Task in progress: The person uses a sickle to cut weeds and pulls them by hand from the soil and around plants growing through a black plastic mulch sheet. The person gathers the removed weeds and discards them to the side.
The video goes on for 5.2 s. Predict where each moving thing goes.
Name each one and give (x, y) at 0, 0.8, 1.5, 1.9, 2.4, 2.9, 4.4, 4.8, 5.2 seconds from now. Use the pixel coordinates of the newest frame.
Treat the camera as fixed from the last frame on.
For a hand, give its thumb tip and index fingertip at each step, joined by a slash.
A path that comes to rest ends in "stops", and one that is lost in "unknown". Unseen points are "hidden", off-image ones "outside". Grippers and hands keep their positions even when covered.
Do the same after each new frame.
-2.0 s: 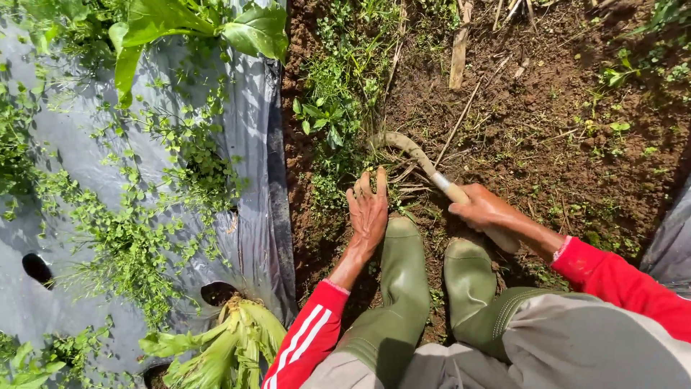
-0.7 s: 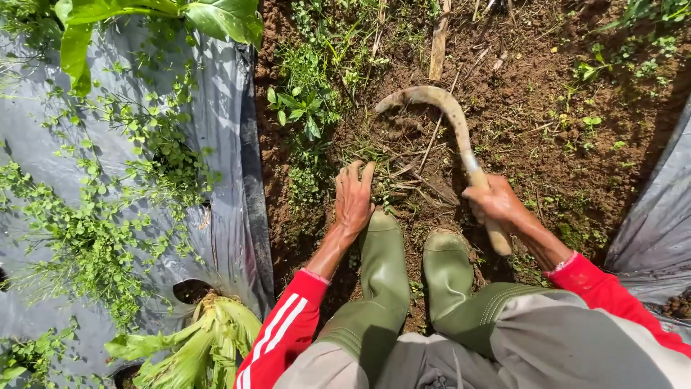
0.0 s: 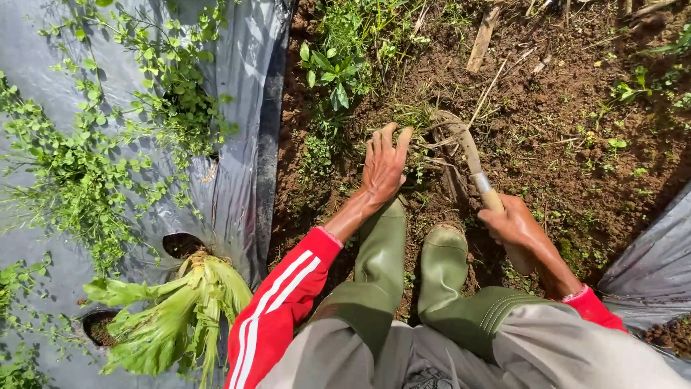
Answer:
curved sickle with wooden handle: (476, 171) (507, 134) (495, 137) (496, 139) (490, 139) (462, 131) (491, 80) (450, 112) (456, 130)
small-leaved weed tuft: (317, 151) (323, 139) (331, 128) (337, 126) (349, 132) hidden hidden hidden hidden
left hand: (391, 156)/(407, 132) (310, 160)/(321, 154) (316, 125)/(322, 129) (324, 133)/(326, 136) (341, 135)/(344, 144) (429, 179)/(418, 126) (382, 162)/(394, 148) (386, 171)/(394, 158) (384, 145)/(398, 128)
right hand: (480, 214)/(486, 213) (481, 182)/(486, 182) (475, 184)/(479, 186) (476, 185)/(479, 187) (470, 183)/(476, 186) (465, 180)/(467, 184) (468, 146)/(469, 147) (458, 151)/(459, 153) (463, 173)/(463, 175)

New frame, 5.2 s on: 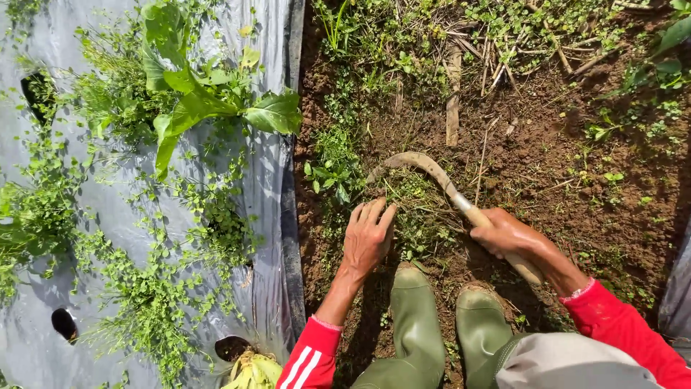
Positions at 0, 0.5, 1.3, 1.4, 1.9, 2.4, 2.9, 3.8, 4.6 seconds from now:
curved sickle with wooden handle: (452, 193) (452, 183) (476, 176) (458, 180) (458, 186) (453, 184) (450, 189) (488, 172) (497, 163)
broad-leaved weed: (331, 176) (339, 160) (349, 195) (347, 193) (349, 183) (359, 215) (360, 189) (396, 167) (396, 167)
left hand: (388, 220)/(396, 205) (329, 179)/(332, 172) (369, 220)/(369, 221) (358, 213)/(362, 206) (334, 186)/(335, 194) (355, 240)/(362, 243) (347, 192)/(355, 187) (347, 161)/(357, 138) (382, 164)/(381, 182)
right hand: (470, 231)/(472, 232) (463, 221)/(464, 223) (446, 226)/(450, 229) (446, 226)/(447, 228) (449, 232)/(451, 233) (436, 242)/(438, 242) (443, 235)/(444, 236) (467, 218)/(469, 217) (476, 211)/(478, 210)

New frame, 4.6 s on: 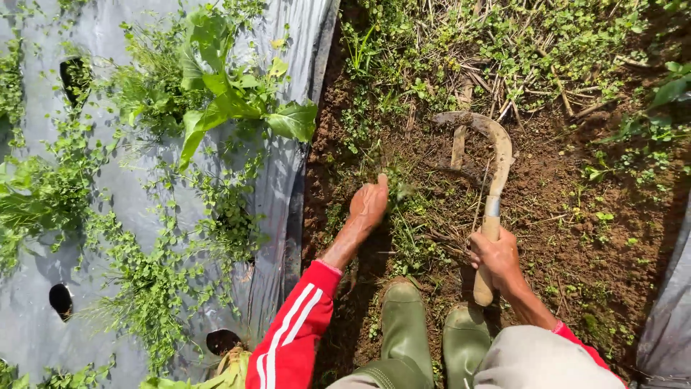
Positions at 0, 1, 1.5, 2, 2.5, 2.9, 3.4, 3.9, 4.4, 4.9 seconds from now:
curved sickle with wooden handle: (494, 194) (495, 208) (479, 185) (465, 255) (464, 198) (334, 194) (301, 183) (289, 199) (285, 196) (296, 192)
pile of cut grassy weeds: (410, 225) (410, 225) (416, 220) (423, 215) (348, 232) stops
trailing clover-like weed clump: (230, 221) (230, 221) (230, 221) (230, 221) (230, 221) (213, 206) (220, 208) (201, 224) (181, 220) (216, 201)
left hand: (386, 183)/(384, 200) (378, 149)/(378, 151) (413, 252)/(403, 220) (405, 226)/(422, 208) (383, 236)/(369, 214) (258, 238)/(251, 205) (247, 227)/(250, 236) (212, 243)/(227, 240) (186, 238)/(198, 238) (256, 231)/(224, 219)
right hand: (471, 237)/(473, 237) (470, 250)/(474, 248) (469, 229)/(473, 229) (484, 304)/(484, 292) (460, 242)/(473, 243) (360, 235)/(367, 224) (315, 220)/(326, 223) (304, 237)/(313, 238) (300, 236)/(309, 236) (312, 230)/(318, 230)

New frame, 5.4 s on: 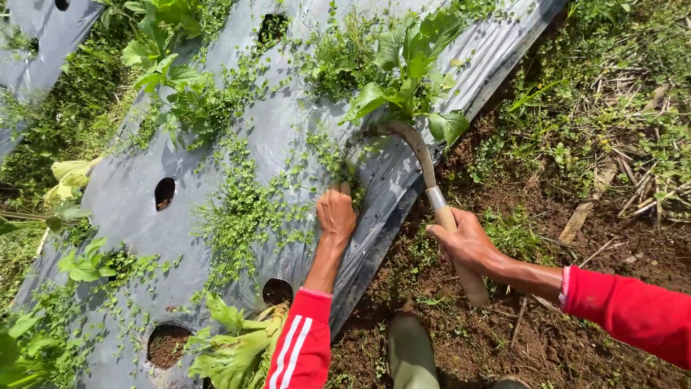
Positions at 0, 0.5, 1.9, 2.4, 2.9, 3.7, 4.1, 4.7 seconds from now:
curved sickle with wooden handle: (431, 186) (490, 170) (332, 145) (331, 150) stops
trailing clover-like weed clump: (337, 168) (423, 214) hidden hidden hidden hidden hidden hidden
bushy fine-leaved weed clump: (243, 214) (243, 214) (244, 227) (252, 230) (246, 223) (240, 238) (257, 244) (259, 233)
left hand: (345, 207)/(341, 202) (431, 243)/(422, 213) (257, 209)/(248, 201) (268, 221)/(273, 229) (203, 221)/(215, 227) (235, 203)/(222, 185) (242, 216)/(245, 217) (234, 230)/(219, 220)
right hand: (429, 227)/(434, 229) (481, 221)/(487, 219) (343, 175)/(347, 154) (345, 175)/(352, 160) (340, 173)/(345, 157) stops

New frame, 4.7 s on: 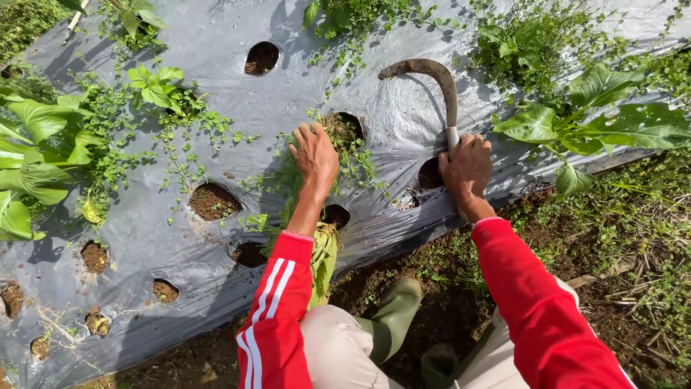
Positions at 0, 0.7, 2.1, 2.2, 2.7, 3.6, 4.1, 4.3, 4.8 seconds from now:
bushy fine-leaved weed clump: (335, 153) (325, 168) (339, 150) (349, 156) (345, 147) (337, 157) (341, 154) (333, 160) (339, 156)
left hand: (330, 150)/(319, 132) (346, 147)/(347, 151) (324, 145)/(320, 129) (333, 148)/(329, 130) (326, 144)/(322, 123) (321, 141)/(323, 115) (325, 154)/(335, 118) (323, 149)/(325, 134) (337, 140)/(323, 130)

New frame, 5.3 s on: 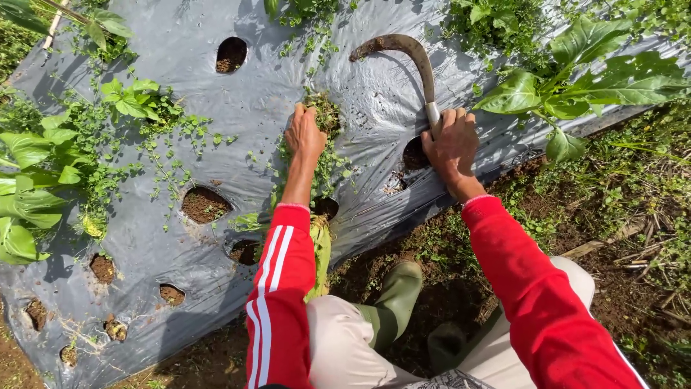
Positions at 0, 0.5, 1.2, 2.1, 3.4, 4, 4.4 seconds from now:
curved sickle with wooden handle: (430, 102) (429, 101) (429, 100) (442, 103) (620, 320) (623, 274) (666, 250)
bushy fine-leaved weed clump: (324, 140) (306, 140) (298, 141) (383, 152) (506, 229) (495, 236) (495, 236)
left hand: (315, 133)/(314, 115) (292, 135)/(284, 107) (274, 134)/(269, 106) (371, 153)/(382, 129) (509, 245)/(509, 240) (528, 222)/(528, 221) (525, 143)/(524, 136)
right hand: (426, 134)/(446, 120) (426, 134)/(444, 119) (427, 131)/(444, 118) (439, 134)/(455, 121) (582, 342)/(600, 337) (589, 295)/(607, 289) (629, 271)/(639, 269)

